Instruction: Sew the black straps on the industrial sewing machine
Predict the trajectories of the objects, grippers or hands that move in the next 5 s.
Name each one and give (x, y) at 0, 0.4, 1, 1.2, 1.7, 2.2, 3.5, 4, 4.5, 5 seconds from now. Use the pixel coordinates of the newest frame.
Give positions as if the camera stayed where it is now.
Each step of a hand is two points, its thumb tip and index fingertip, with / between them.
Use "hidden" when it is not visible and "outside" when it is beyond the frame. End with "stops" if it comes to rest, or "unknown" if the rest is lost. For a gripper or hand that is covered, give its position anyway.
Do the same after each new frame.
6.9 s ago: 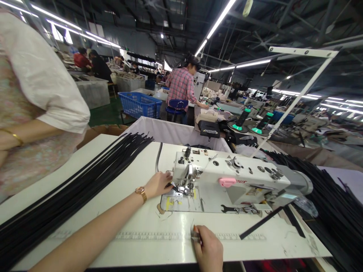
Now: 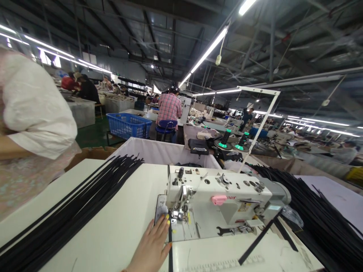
black strap: (170, 249) (170, 245) (170, 258) (170, 247) (169, 228) hidden hidden hidden hidden hidden
black strap: (258, 240) (258, 240) (258, 240) (258, 240) (258, 240) (258, 240) (258, 240) (283, 243) outside (240, 257)
small metal thread snips: hidden (213, 164) outside outside outside outside hidden hidden hidden hidden

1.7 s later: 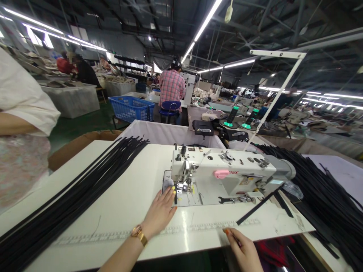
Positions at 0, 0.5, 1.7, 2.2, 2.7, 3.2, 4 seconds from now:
black strap: (258, 206) (258, 206) (258, 206) (285, 211) (305, 238) (239, 220) (173, 202)
small metal thread snips: (237, 240) (233, 244) hidden hidden hidden hidden (181, 211)
left hand: (176, 206)/(177, 192) (175, 205)/(177, 192) (176, 203)/(177, 190) (174, 202)/(174, 192) (166, 205)/(167, 199) (155, 200)/(161, 195) (171, 201)/(177, 194)

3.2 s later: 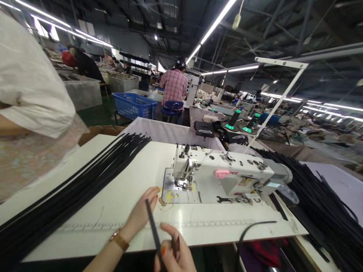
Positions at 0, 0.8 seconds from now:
black strap: (238, 214) (176, 206)
left hand: (157, 195)/(162, 190) (171, 197)/(177, 191)

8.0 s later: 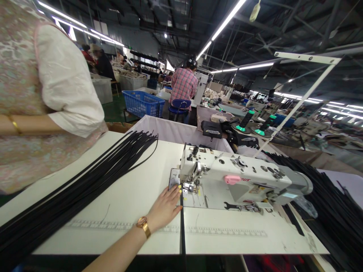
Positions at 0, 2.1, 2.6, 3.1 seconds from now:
black strap: (183, 227) (184, 230) (183, 226) (182, 207)
small metal thread snips: hidden hidden (205, 252) (205, 224)

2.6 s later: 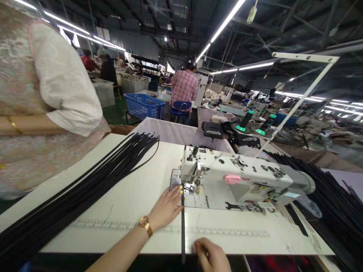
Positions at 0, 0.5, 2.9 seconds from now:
black strap: (183, 227) (182, 208) (174, 155)
small metal thread snips: (205, 253) (205, 224) (204, 225)
left hand: (182, 206)/(185, 192) (182, 206)/(184, 192) (181, 182)/(178, 181)
right hand: (197, 239)/(195, 246) (204, 223)/(200, 218) (204, 224)/(199, 222)

